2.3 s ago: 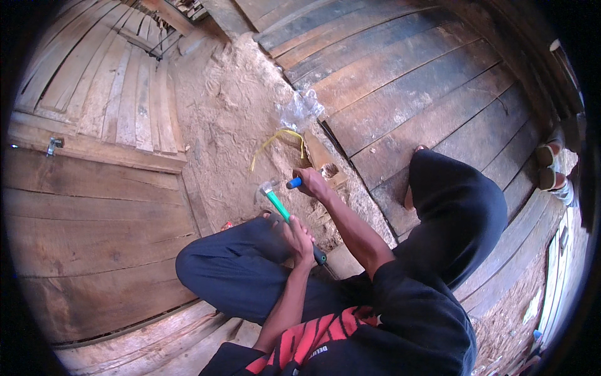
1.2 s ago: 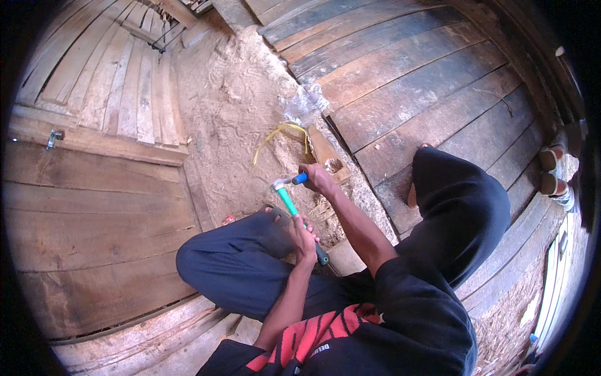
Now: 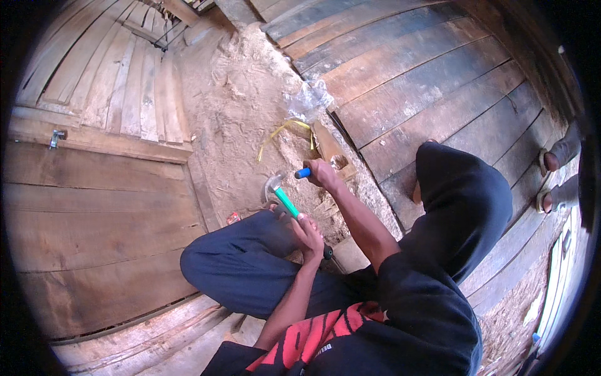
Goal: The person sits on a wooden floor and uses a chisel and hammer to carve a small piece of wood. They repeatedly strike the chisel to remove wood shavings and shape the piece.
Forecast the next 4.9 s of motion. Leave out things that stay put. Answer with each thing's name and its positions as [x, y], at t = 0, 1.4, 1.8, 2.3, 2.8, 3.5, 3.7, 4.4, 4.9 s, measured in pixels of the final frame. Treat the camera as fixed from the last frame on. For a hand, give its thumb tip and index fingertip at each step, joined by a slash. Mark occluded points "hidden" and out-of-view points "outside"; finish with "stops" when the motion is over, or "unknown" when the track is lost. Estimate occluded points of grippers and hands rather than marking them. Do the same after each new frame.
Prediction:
green-handled claw hammer: [295, 213] [276, 178] [278, 173] [273, 187] [272, 177] [288, 200] [289, 201] [283, 188] [278, 189]
left hand: [303, 213]/[309, 218] [299, 171]/[288, 180] [291, 168]/[284, 175] [283, 181]/[284, 189] [285, 170]/[279, 180] [290, 185]/[293, 194] [289, 187]/[294, 195] [297, 179]/[291, 188] [292, 178]/[286, 188]
right hand: [307, 172]/[307, 170] [312, 173]/[312, 172] [344, 164]/[348, 156] [349, 163]/[351, 157] [351, 164]/[355, 158] [352, 166]/[356, 161] [351, 166]/[355, 162] [354, 165]/[356, 164] [342, 164]/[346, 158]

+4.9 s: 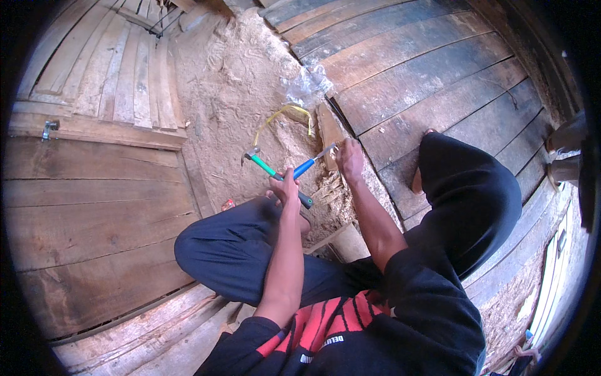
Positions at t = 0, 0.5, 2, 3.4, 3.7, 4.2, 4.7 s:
green-handled claw hammer: [275, 176] [278, 173] [296, 174] [289, 174] [282, 157] [307, 123] [325, 121]
blue-handled chisel: [312, 162] [310, 163] [320, 145] [320, 146] [329, 138] [350, 128] [353, 123]
left hand: [290, 165]/[284, 175] [285, 161]/[285, 172] [299, 176]/[297, 184] [290, 174]/[293, 185] [287, 159]/[285, 170] [306, 131]/[301, 130] [320, 127]/[319, 129]
right hand: [341, 151]/[344, 145] [305, 168]/[301, 162] [311, 146]/[311, 140] [313, 148]/[314, 140] [319, 133]/[323, 128] [341, 123]/[342, 122] [342, 124]/[340, 121]

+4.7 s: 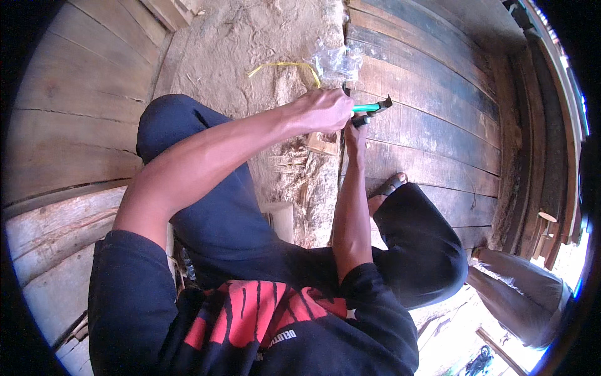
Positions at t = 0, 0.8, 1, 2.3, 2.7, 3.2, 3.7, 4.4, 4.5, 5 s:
green-handled claw hammer: [352, 109] [347, 118] [351, 107] [347, 119] [349, 114] [345, 111] [338, 107] [304, 153] [301, 152] [289, 140]
left hand: [345, 111]/[340, 111] [340, 119]/[336, 118] [346, 113]/[340, 110] [335, 123]/[335, 120] [340, 121]/[339, 113] [338, 120]/[335, 113] [334, 113]/[329, 111] [301, 154]/[298, 155] [300, 155]/[296, 152] [294, 135]/[287, 142]
right hand: [345, 117]/[345, 113] [341, 116]/[341, 116] [339, 115]/[339, 114] [339, 114]/[340, 112] [336, 113]/[336, 113] [338, 113]/[337, 114] [342, 111]/[341, 110] [357, 111]/[353, 114] [361, 120]/[357, 123] [357, 112]/[358, 112]

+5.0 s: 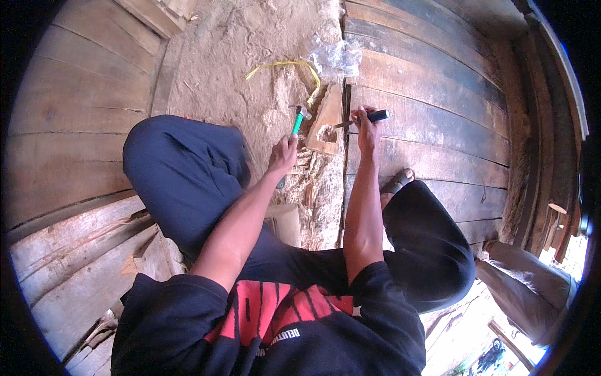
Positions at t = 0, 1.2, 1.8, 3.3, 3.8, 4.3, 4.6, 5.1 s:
green-handled claw hammer: [292, 141] [327, 116] [333, 112] [293, 145] [296, 145] [299, 144] [301, 143] [315, 134]
blue-handled chisel: [363, 118] [349, 118] [348, 115] [351, 137] [364, 120] [358, 121] [358, 128] [359, 131]
tapered wood block with carved hole: [327, 122] [327, 122] [327, 122] [327, 122] [327, 122] [327, 122] [339, 125] [335, 125]
left hand: [296, 136]/[290, 144] [328, 120]/[320, 119] [333, 116]/[326, 113] [294, 151]/[292, 144] [296, 149]/[293, 147] [300, 147]/[295, 146] [302, 146]/[297, 144] [314, 141]/[308, 134]
right hand: [361, 110]/[362, 109] [341, 111]/[342, 110] [336, 111]/[338, 111] [356, 126]/[354, 130] [364, 103]/[363, 110] [353, 108]/[350, 112] [350, 116]/[349, 120] [354, 118]/[352, 120]

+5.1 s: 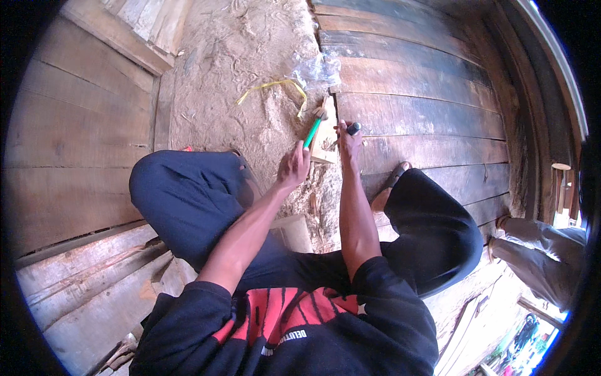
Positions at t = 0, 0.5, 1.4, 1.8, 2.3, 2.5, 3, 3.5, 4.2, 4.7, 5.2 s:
green-handled claw hammer: [306, 144] [317, 144] [307, 159] [309, 165] [275, 123] [259, 124] [266, 137] [275, 138] [280, 151] [273, 154] [264, 151]
blue-handled chisel: [347, 133] [355, 139] [352, 139] [355, 138] [328, 127] [307, 131] [303, 129] [308, 131] [300, 131] stops
left hand: [307, 150]/[301, 145] [318, 150]/[314, 147] [309, 162]/[304, 156] [310, 164]/[306, 161] [277, 120]/[283, 126] [255, 119]/[265, 126] [259, 132]/[270, 142] [272, 135]/[277, 145] [278, 154]/[275, 154] [272, 158]/[266, 157] [268, 157]/[265, 151]
right hand: [340, 122]/[339, 124] [356, 126]/[353, 127] [353, 125]/[348, 126] [354, 125]/[352, 125] [318, 119]/[321, 119] [298, 127]/[300, 121] [290, 120]/[298, 123] [299, 124]/[299, 127] [294, 129]/[295, 130] stops

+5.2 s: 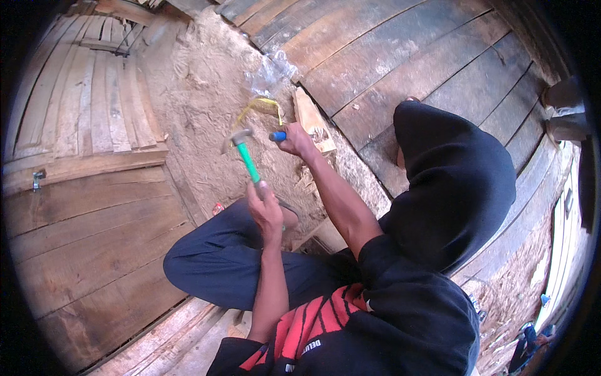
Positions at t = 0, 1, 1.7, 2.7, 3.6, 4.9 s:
green-handled claw hammer: [256, 180] [250, 188] [252, 185] [271, 183] [247, 184] [272, 183]
left hand: [261, 185]/[259, 179] [260, 190]/[259, 186] [259, 190]/[259, 184] [268, 187]/[265, 182] [255, 187]/[259, 183] [274, 184]/[268, 183]

